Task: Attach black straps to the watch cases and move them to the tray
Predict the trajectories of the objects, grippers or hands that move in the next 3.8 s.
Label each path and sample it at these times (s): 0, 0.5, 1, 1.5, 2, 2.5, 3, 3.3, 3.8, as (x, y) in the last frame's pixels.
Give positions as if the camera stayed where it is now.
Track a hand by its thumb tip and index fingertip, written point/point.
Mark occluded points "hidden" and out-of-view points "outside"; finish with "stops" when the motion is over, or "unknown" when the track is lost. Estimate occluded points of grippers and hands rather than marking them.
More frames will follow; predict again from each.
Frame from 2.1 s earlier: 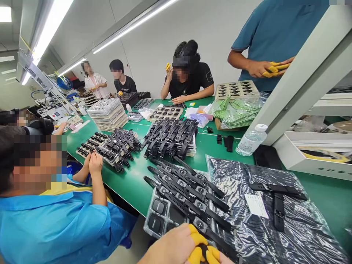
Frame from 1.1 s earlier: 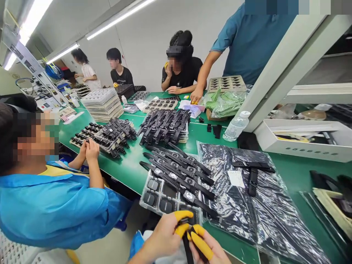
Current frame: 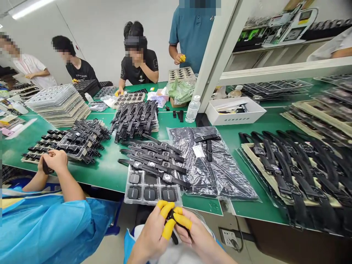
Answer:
black smartwatch with strap: (172, 215) (169, 215) (171, 218) (172, 217) (157, 211) (150, 179) (156, 178) stops
left hand: (170, 223)/(174, 205) (167, 221)/(173, 206) (168, 226)/(175, 211) (168, 228)/(175, 216) (140, 207)/(150, 197) (137, 174)/(140, 177) (135, 178)/(136, 174) (137, 182)/(139, 175) (130, 194)/(125, 183)
right hand: (175, 212)/(172, 219) (172, 211)/(171, 219) (171, 212)/(174, 221) (171, 217)/(175, 224) (172, 219)/(171, 219) (168, 183)/(168, 184) (206, 158)/(210, 154) (205, 141)/(216, 132) (199, 142)/(205, 134)

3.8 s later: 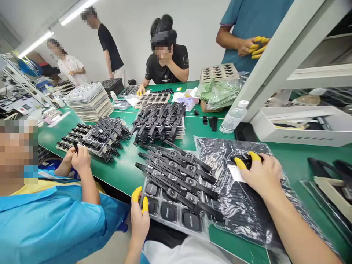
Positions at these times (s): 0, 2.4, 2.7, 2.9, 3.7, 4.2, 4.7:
left hand: (144, 202)/(140, 189) (132, 200)/(136, 189) (131, 190)/(134, 183) (133, 189)/(136, 182) (139, 195)/(142, 191) (137, 191)/(141, 187) (140, 186)/(141, 183)

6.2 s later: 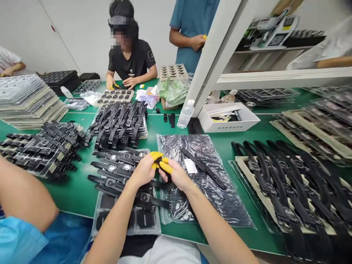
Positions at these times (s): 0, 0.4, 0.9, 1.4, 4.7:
black watch strap: (164, 173) (166, 168) (165, 170) (168, 169) (167, 162)
left hand: (152, 163)/(162, 155) (154, 164)/(164, 155) (159, 167)/(163, 160) (159, 165)/(163, 160) (154, 166)/(158, 152)
right hand: (159, 161)/(160, 167) (161, 160)/(163, 165) (161, 161)/(165, 167) (161, 161)/(165, 167) (162, 169)/(167, 171)

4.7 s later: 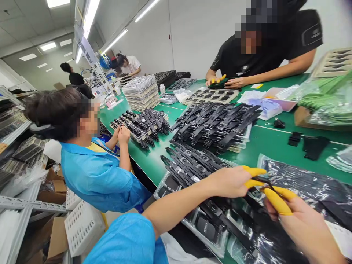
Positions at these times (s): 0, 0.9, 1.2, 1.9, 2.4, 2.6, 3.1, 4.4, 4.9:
black watch case: (260, 180) (188, 187) (188, 187) (188, 187) (188, 187) (188, 187) (188, 187) hidden hidden
black watch case: (207, 229) (207, 229) (207, 229) (207, 229) (210, 227) hidden hidden (252, 177) (256, 183)
black watch strap: (275, 194) (205, 207) (205, 207) (205, 207) (205, 207) (205, 207) hidden hidden hidden
black watch strap: outside outside (333, 212) (325, 206) (330, 200) (323, 194) (324, 197) (256, 193) (264, 197)
left hand: (248, 184)/(263, 172) (193, 158)/(197, 156) (169, 173)/(173, 178) (167, 168)/(167, 171) (210, 232)/(213, 230) (208, 230)/(205, 224) (207, 229)/(203, 221) (239, 174)/(265, 174) (249, 177)/(269, 176)
right hand: (261, 195)/(269, 203) (309, 190)/(307, 180) (324, 208)/(344, 206) (325, 209)/(332, 205) (328, 200)/(333, 195) (324, 194)/(327, 187) (321, 191)/(330, 188) (256, 185)/(255, 188) (271, 189)/(264, 191)

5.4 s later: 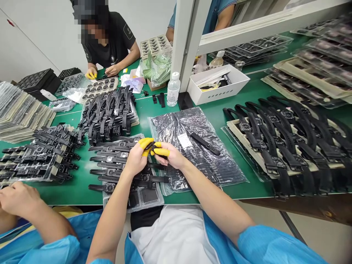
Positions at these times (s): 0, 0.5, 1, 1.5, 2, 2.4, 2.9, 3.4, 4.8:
black watch case: (150, 147) (151, 147) (153, 148) (152, 151) (152, 151) (152, 149) (148, 147) (119, 143) (150, 146)
black watch strap: (158, 153) (157, 154) (158, 156) (156, 159) (157, 158) (159, 155) (160, 157) (139, 152) (159, 154)
left hand: (145, 149)/(154, 140) (146, 151)/(154, 140) (151, 155)/(154, 144) (150, 156)/(154, 149) (149, 155)/(154, 149) (148, 153)/(154, 146) (150, 151)/(149, 143) (123, 137)/(120, 140) (146, 150)/(152, 139)
right hand: (154, 150)/(153, 153) (153, 148)/(155, 151) (152, 150)/(157, 153) (150, 152)/(156, 158) (151, 150)/(157, 156) (152, 148)/(155, 153) (152, 145)/(155, 151) (147, 154)/(150, 161) (151, 147)/(154, 149)

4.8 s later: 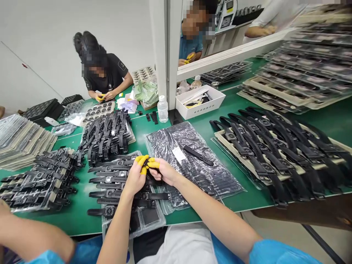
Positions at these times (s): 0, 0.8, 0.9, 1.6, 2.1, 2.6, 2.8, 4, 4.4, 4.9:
black watch case: (146, 163) (147, 165) (147, 165) (145, 161) (145, 196) (148, 216) stops
black watch strap: (155, 170) (153, 171) (154, 171) (154, 169) (161, 199) (163, 218) (167, 220) stops
black watch strap: (199, 155) (199, 155) (199, 155) (199, 155) (199, 155) (199, 155) (199, 155) (174, 254) (172, 250) (175, 254)
left hand: (143, 167)/(148, 156) (146, 168)/(151, 159) (146, 168)/(152, 159) (144, 165)/(146, 154) (128, 203)/(134, 200) (131, 214)/(133, 206) (123, 226)/(125, 222) (154, 243)/(163, 222) (154, 242)/(159, 223) (158, 250)/(163, 230)
right hand: (147, 164)/(150, 165) (149, 165)/(152, 166) (149, 164)/(153, 166) (145, 164)/(149, 164) (169, 208)/(170, 209) (172, 219)/(171, 217) (180, 189)/(178, 184) (159, 244)/(162, 249) (160, 237)/(162, 247) (161, 236)/(163, 245)

